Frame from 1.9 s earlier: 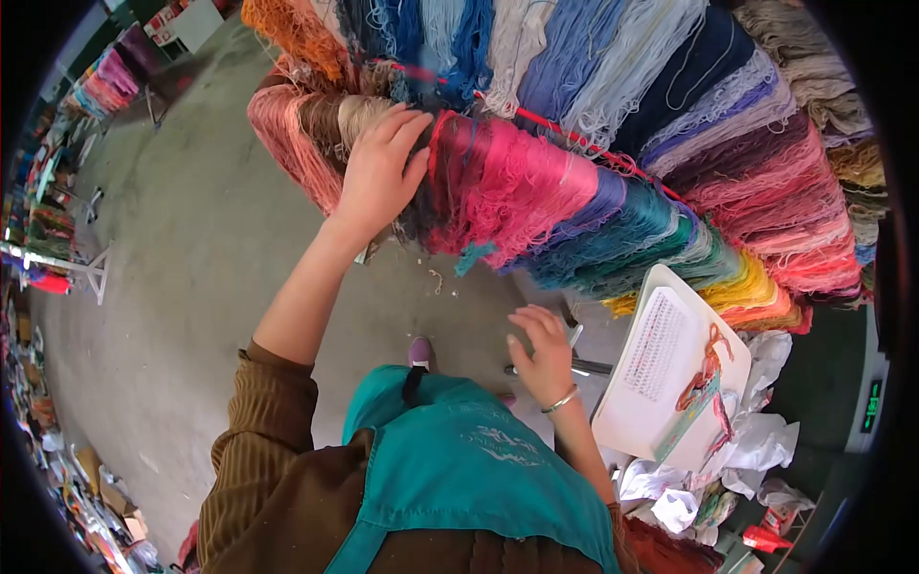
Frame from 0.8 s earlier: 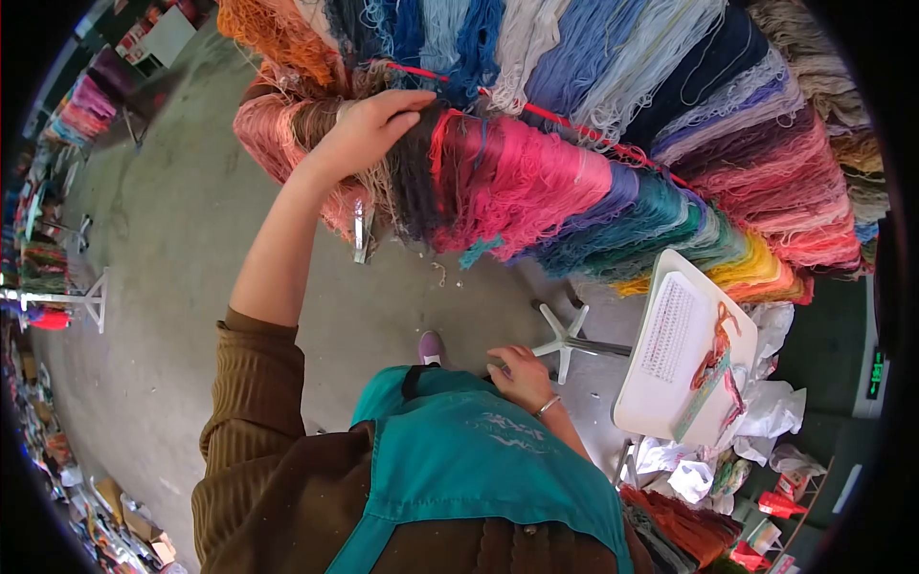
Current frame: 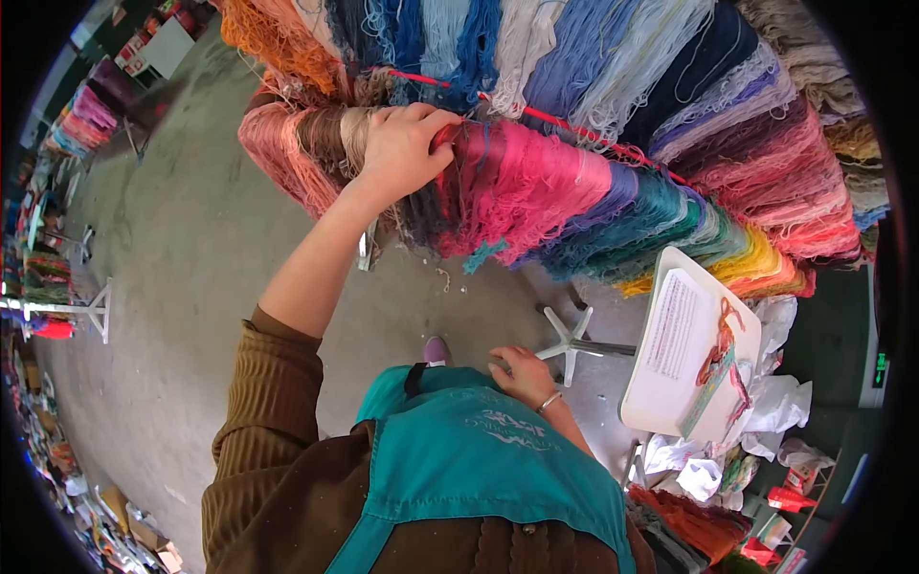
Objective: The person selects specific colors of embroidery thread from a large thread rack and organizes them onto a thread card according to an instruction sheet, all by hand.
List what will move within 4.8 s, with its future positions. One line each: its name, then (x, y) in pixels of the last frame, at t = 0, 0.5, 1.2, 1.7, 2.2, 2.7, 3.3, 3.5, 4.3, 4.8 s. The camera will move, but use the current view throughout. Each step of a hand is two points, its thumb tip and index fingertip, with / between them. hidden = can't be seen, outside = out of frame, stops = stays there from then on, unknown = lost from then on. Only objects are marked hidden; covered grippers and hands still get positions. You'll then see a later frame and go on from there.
pink embroidery thread strand: hidden hidden hidden hidden hidden (559, 198) (533, 372) (559, 390) (710, 492) (719, 491)
left hand: (448, 146)/(455, 119) (464, 147)/(475, 123) (494, 146)/(501, 115) (518, 160)/(534, 127) (526, 168)/(552, 139) (524, 165)/(557, 137) (527, 166)/(558, 141) (528, 164)/(560, 141) (719, 488)/(725, 486) (721, 489)/(718, 485)
right hand: (493, 368)/(494, 354) (492, 367)/(494, 354) (492, 366)/(494, 354) (492, 360)/(494, 351) (552, 216)/(561, 207) (557, 211)/(561, 214) (555, 477)/(555, 478) (580, 531)/(577, 533) (721, 506)/(720, 503) (704, 502)/(727, 482)

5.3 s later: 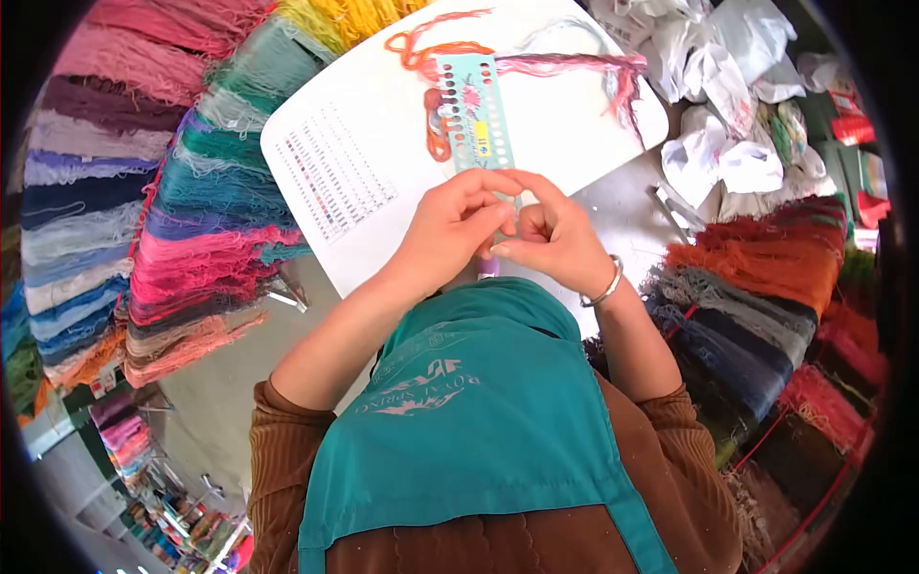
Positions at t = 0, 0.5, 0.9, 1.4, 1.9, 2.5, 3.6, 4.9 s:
pink embroidery thread strand: (514, 212) (472, 147) (466, 134) (463, 132) (473, 123) (470, 114) (385, 179) (385, 179)
left hand: (507, 213)/(520, 204) (451, 170)/(449, 159) (448, 150)/(459, 143) (449, 138)/(455, 142) (452, 135)/(462, 146) (432, 121)/(422, 135) (331, 241)/(327, 218) (337, 242)/(330, 215)
right hand: (504, 247)/(502, 178) (480, 148)/(480, 145) (478, 131)/(477, 129) (466, 135)/(468, 131) (457, 128)/(466, 126) (460, 116)/(464, 121) (468, 125)/(467, 123) unknown

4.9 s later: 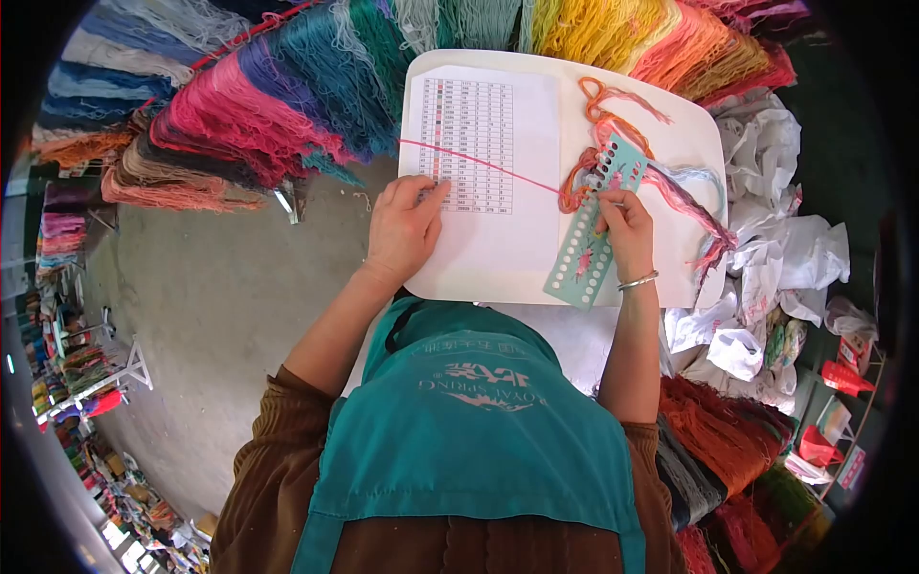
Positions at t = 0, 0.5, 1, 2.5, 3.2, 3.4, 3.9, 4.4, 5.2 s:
teal perforated thread card: hidden (598, 222) (596, 220) (652, 188) stops
orange embroidery thread strands: hidden hidden hidden hidden hidden hidden (684, 57) (662, 36) (726, 131)

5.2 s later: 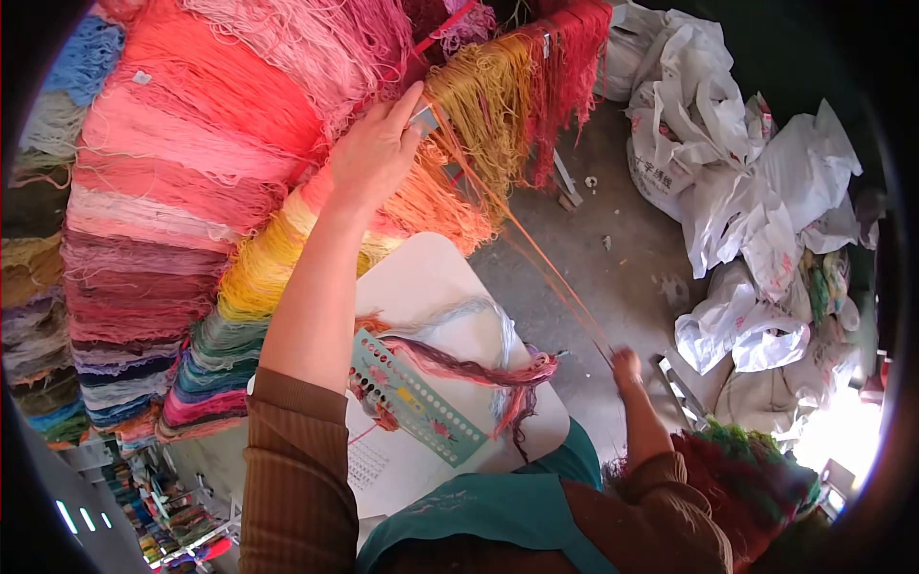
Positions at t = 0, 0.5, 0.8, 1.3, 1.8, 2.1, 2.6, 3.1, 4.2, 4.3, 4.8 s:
orange embroidery thread strands: (520, 230) (462, 153) (455, 138) (442, 120) (453, 136) (490, 161) (600, 334) (654, 387) (420, 466) (406, 461) (456, 420)
left hand: (417, 127)/(418, 86) (424, 129)/(417, 85) (424, 130)/(419, 87) (423, 129)/(417, 87) (425, 129)/(417, 86) (427, 130)/(417, 89) (427, 129)/(418, 88) (419, 123)/(403, 75) (414, 466)/(421, 454) (396, 458)/(406, 451) (386, 458)/(399, 438)
right hand: (612, 356)/(613, 357) (609, 345)/(615, 354) (476, 160)/(473, 156) (446, 131)/(446, 126) (467, 144)/(469, 141) (528, 196)/(532, 197) (652, 410)/(652, 417) (653, 360)/(652, 365) (432, 469)/(403, 425) (415, 465)/(395, 448) (401, 418)/(401, 414)

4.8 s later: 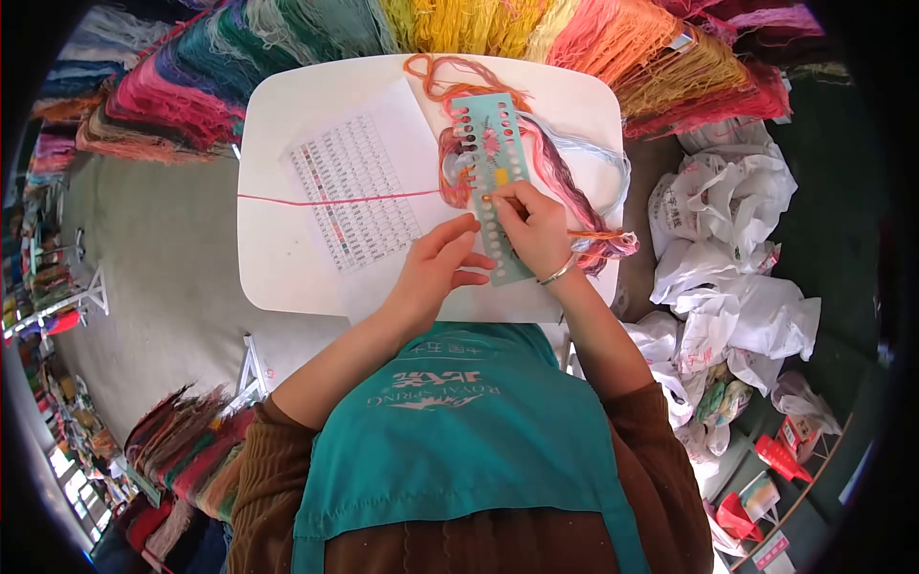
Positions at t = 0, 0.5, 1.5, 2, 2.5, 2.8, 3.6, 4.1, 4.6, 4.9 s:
teal perforated thread card: (498, 187) (504, 187) (502, 188) (500, 189) (496, 189) (499, 189) (500, 183) (486, 191) (767, 274) (809, 445)
orange embroidery thread strands: (577, 234) (579, 234) (494, 198) (400, 217) (307, 182) (309, 186) (309, 186) (309, 186) (413, 239) (623, 294)
left hand: (468, 232)/(478, 221) (480, 200)/(488, 195) (494, 205)/(488, 216) (364, 217)/(354, 235) (143, 196)/(152, 184) (270, 217)/(272, 201) (342, 284)/(347, 258) (339, 292)/(344, 267) (345, 291)/(345, 272) (329, 310)/(312, 303)
right hand: (499, 201)/(498, 198) (501, 197)/(501, 194) (487, 199)/(493, 188) (485, 198)/(495, 187) (486, 200)/(495, 188) (487, 203)/(495, 190) (478, 195)/(516, 147) (485, 189)/(516, 170) (761, 307)/(781, 310) (817, 460)/(821, 464)

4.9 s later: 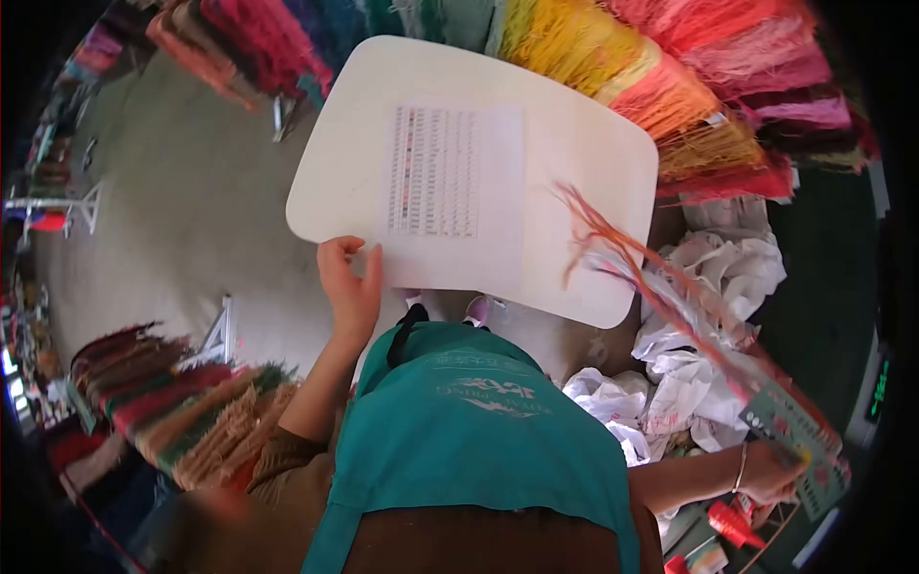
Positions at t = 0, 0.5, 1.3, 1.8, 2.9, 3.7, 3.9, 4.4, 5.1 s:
teal perforated thread card: (794, 449) (792, 368) (158, 188) (118, 127) (148, 26) outside outside outside hidden
printed instruction sheet: (452, 194) (445, 195) (199, 170) (133, 186) (164, 17) outside outside outside outside
orange embroidery thread strands: (668, 273) (757, 348) hidden hidden hidden hidden hidden hidden hidden
left hand: (379, 255)/(366, 241) (398, 261)/(407, 273) (173, 243)/(189, 245) (127, 233)/(137, 232) (137, 43)/(141, 48) outside outside outside outside
right hand: (803, 458)/(808, 462) (812, 383)/(815, 384) (151, 205)/(157, 166) (120, 126)/(121, 119) (150, 25)/(153, 22) outside outside outside unknown

